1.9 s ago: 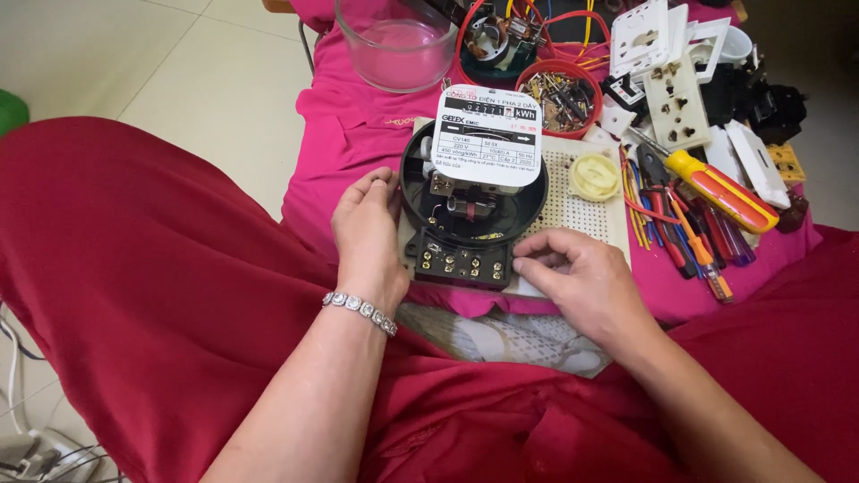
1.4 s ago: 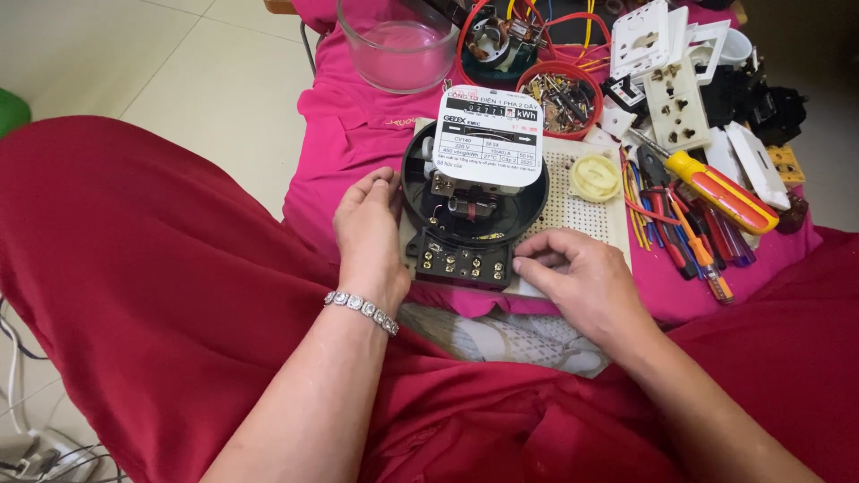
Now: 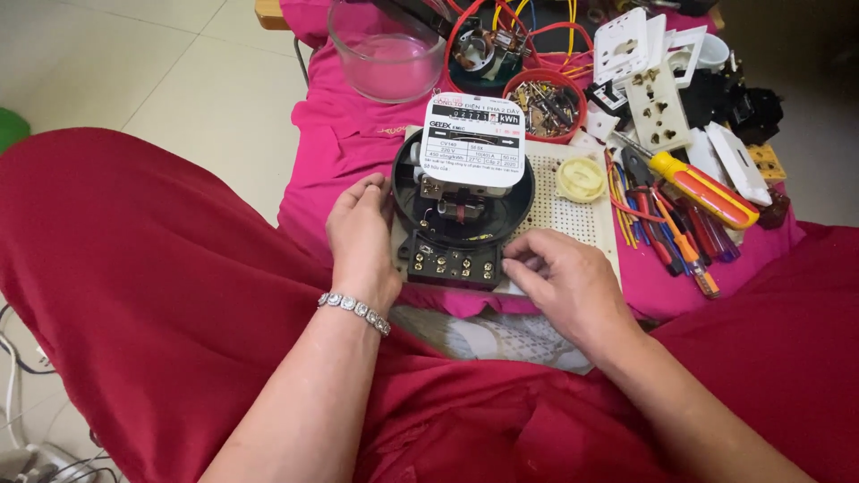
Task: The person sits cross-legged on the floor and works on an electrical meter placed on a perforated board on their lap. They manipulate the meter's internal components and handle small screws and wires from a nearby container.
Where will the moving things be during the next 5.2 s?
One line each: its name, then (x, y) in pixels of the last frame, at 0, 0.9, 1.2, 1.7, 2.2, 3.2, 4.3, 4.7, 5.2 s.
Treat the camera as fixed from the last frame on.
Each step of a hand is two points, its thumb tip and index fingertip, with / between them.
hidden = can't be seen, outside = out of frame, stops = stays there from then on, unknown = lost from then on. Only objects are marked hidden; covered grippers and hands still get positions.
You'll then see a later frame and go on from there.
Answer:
left hand: (374, 186)/(381, 174) (374, 186)/(381, 175) (367, 176)/(365, 177) (371, 208)/(371, 202) (396, 244)/(398, 232) (397, 257)/(406, 242) (400, 247)/(406, 239) stops

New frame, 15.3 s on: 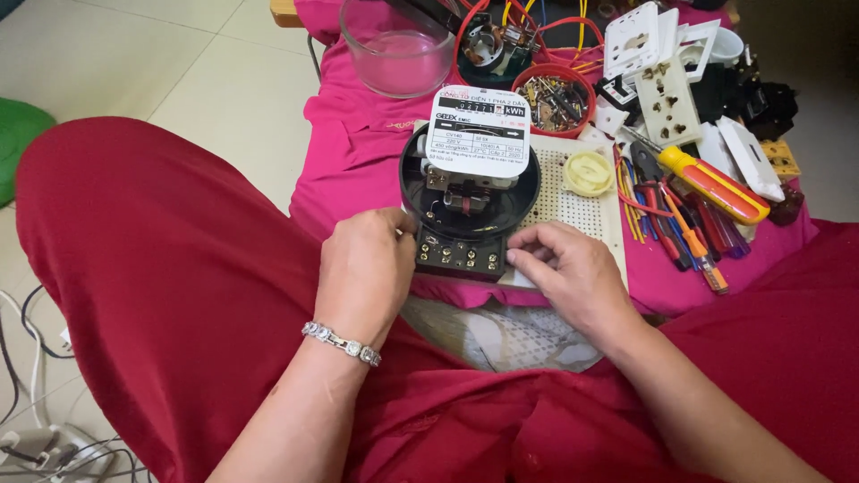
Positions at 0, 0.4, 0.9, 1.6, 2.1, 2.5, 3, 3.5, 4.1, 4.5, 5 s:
left hand: (402, 240)/(415, 235) (403, 241)/(409, 235) (396, 245)/(409, 232) (396, 252)/(400, 238) (387, 252)/(394, 244) (389, 253)/(394, 249) (388, 252)/(394, 249) (384, 253)/(395, 254) (388, 257)/(398, 254) (394, 251)/(402, 247) (396, 247)/(399, 248)
right hand: (513, 258)/(512, 249) (516, 256)/(514, 248) (517, 264)/(515, 249) (435, 245)/(431, 238) (414, 230)/(417, 234) (419, 226)/(418, 229) (411, 220)/(412, 231) (409, 220)/(413, 232) (414, 227)/(419, 233) stops

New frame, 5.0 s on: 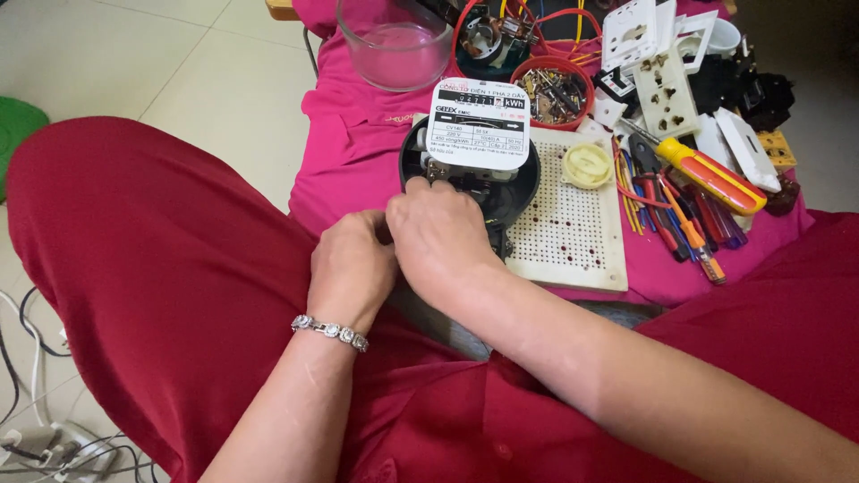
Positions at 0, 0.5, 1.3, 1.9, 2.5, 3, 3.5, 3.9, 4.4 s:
left hand: (394, 239)/(396, 240) (396, 235)/(389, 234) (395, 239)/(390, 238) (393, 247)/(390, 240) (398, 251)/(398, 235) (404, 247)/(412, 232) stops
right hand: (409, 222)/(411, 223) (404, 220)/(410, 225) (409, 215)/(411, 218) (408, 220)/(412, 224) (486, 233)/(479, 226) (532, 217)/(526, 205) (642, 179)/(634, 181) (693, 186)/(684, 192) (773, 182)/(786, 185)

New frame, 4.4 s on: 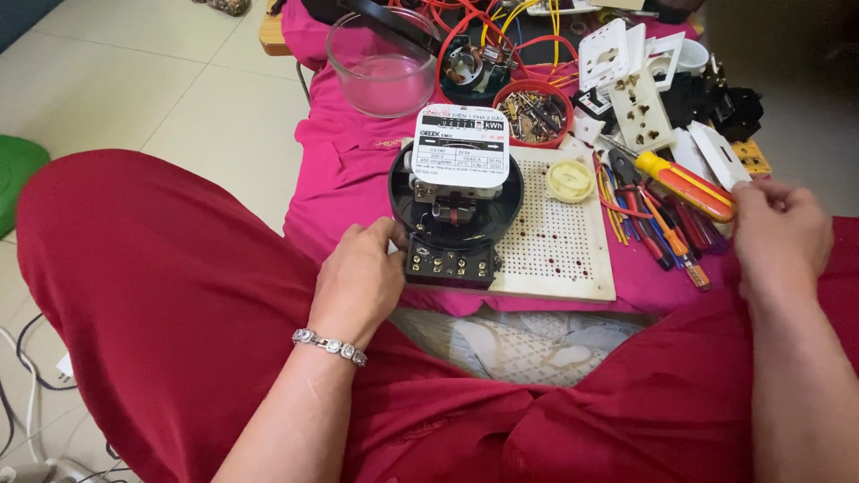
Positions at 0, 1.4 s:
long screwdriver with dark red handle: (689, 223) (821, 185)
right hand: (748, 191)/(762, 193) outside/(858, 192)

